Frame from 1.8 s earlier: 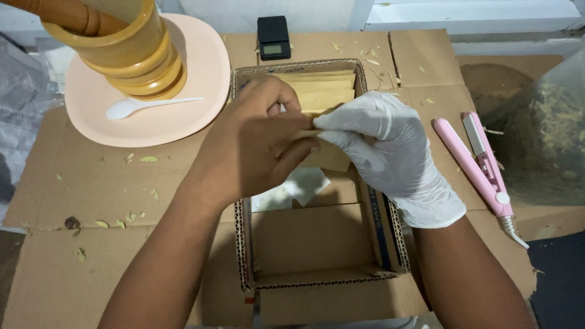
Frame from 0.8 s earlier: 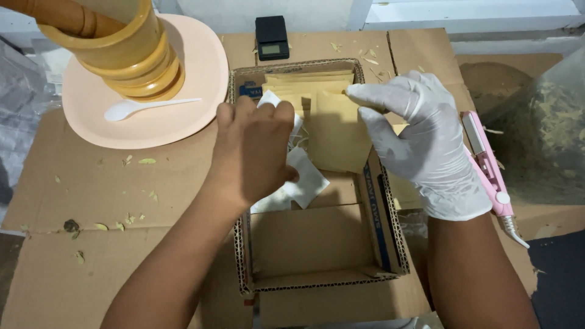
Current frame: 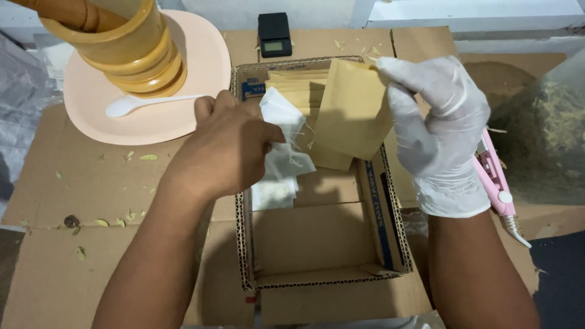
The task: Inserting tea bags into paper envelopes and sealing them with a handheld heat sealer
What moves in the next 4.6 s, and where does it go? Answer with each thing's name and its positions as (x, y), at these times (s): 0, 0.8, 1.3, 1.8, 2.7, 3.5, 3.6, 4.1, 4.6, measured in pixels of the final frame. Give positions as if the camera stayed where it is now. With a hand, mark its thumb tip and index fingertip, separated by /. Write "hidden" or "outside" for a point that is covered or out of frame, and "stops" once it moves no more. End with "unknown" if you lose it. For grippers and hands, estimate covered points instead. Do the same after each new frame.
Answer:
tan paper envelope: (353, 110) (332, 136) (335, 133) (327, 135) stops
pink handheld heat sealer: (490, 171) (490, 171) (490, 171) (490, 171) (490, 171) (490, 171) (490, 171) (490, 171) (498, 162)
stack of white tea bags: (282, 113) (282, 113) (282, 123) (272, 122) hidden hidden hidden (284, 119) (284, 119)
left hand: (247, 150)/(279, 152) (275, 156)/(276, 142) (265, 121)/(268, 117) (241, 112)/(252, 113) (308, 121)/(304, 101) (316, 133)/(314, 97) (326, 133)/(331, 86) (421, 163)/(448, 97) (470, 186)/(490, 139)
right hand: (397, 85)/(385, 69) (351, 112)/(347, 98) (348, 105)/(348, 100) (335, 107)/(337, 99) (333, 114)/(333, 93) (333, 123)/(333, 107) (342, 119)/(341, 103) (442, 144)/(447, 112) (468, 170)/(483, 142)

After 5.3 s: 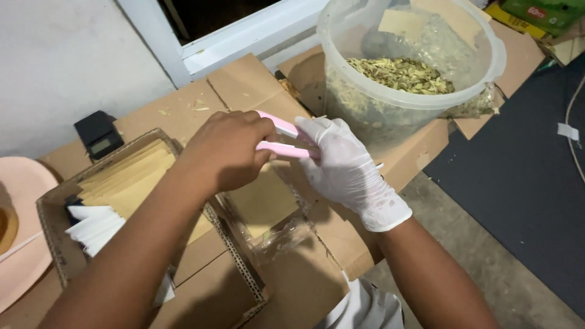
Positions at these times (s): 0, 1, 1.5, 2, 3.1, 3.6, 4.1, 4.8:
tan paper envelope: (160, 203) (160, 203) (158, 210) (160, 207) (159, 208) (146, 218) (156, 214) (159, 214)
pink handheld heat sealer: (303, 143) (161, 165) (147, 183) (151, 186) (143, 194) (142, 198) (146, 201) (139, 204)
left hand: (272, 154)/(269, 145) (135, 211)/(123, 202) (134, 207)/(118, 211) (144, 212)/(129, 214) (144, 217)/(137, 212) (128, 225)/(123, 205) (157, 225)/(115, 171) (155, 218)/(140, 210)
right hand: (303, 159)/(297, 130) (174, 174)/(150, 147) (161, 186)/(140, 168) (159, 187)/(152, 172) (154, 194)/(144, 180) (148, 200)/(150, 188) (141, 200)/(164, 196) (129, 200)/(170, 202)

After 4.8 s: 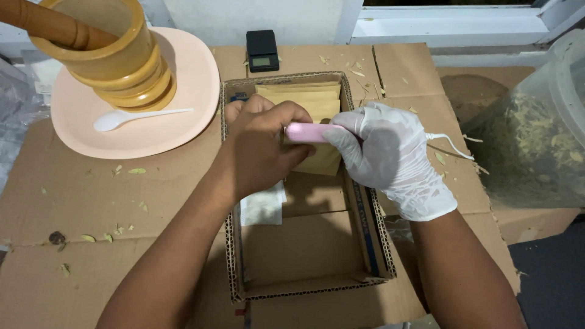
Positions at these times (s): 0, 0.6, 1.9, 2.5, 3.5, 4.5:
pink handheld heat sealer: (336, 133) (335, 130) (336, 127) (339, 128) (340, 128) (393, 106)
left hand: (313, 151)/(308, 138) (313, 151)/(307, 133) (305, 145)/(299, 127) (309, 146)/(300, 128) (307, 147)/(301, 125) (331, 146)/(334, 88)
right hand: (326, 125)/(341, 144) (324, 121)/(342, 143) (319, 115)/(335, 144) (319, 114)/(330, 142) (320, 116)/(330, 141) (363, 125)/(376, 107)

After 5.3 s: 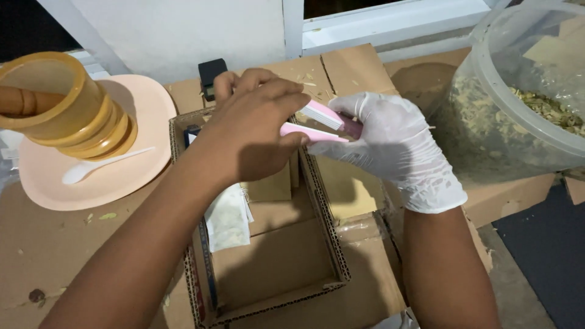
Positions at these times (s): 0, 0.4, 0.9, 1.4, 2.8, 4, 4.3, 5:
tan paper envelope: (267, 174) (267, 174) (267, 174) (267, 174) (262, 169) (253, 139) (248, 146) (253, 155)
pink handheld heat sealer: (330, 128) (378, 124) (397, 132) (389, 135) (381, 161) stops
stack of white tea bags: hidden (205, 150) (205, 150) (205, 150) hidden (214, 163) (213, 170) (212, 179)
left hand: (309, 138)/(309, 100) (346, 126)/(346, 115) (376, 112)/(377, 115) (367, 110)/(367, 119) (244, 158)/(249, 123) (195, 164)/(204, 163) (183, 169)/(211, 166) (172, 177)/(211, 187)
right hand: (306, 146)/(327, 133) (356, 139)/(389, 128) (386, 127)/(409, 126) (382, 132)/(403, 128) (270, 145)/(252, 111) (259, 137)/(254, 110) (266, 146)/(242, 121) (272, 181)/(272, 140)

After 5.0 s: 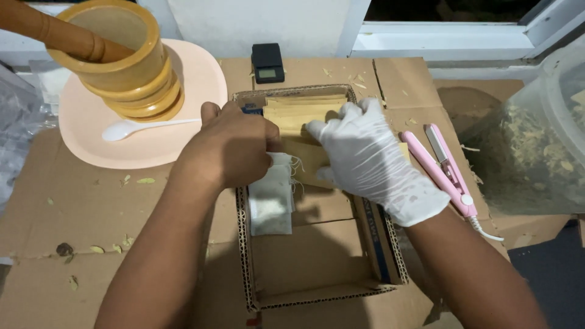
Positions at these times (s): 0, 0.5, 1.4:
left hand: (242, 153)/(271, 170) (262, 158)/(260, 168) (252, 158)/(264, 161)
right hand: (320, 175)/(330, 134) (325, 155)/(325, 128) (309, 184)/(303, 159)

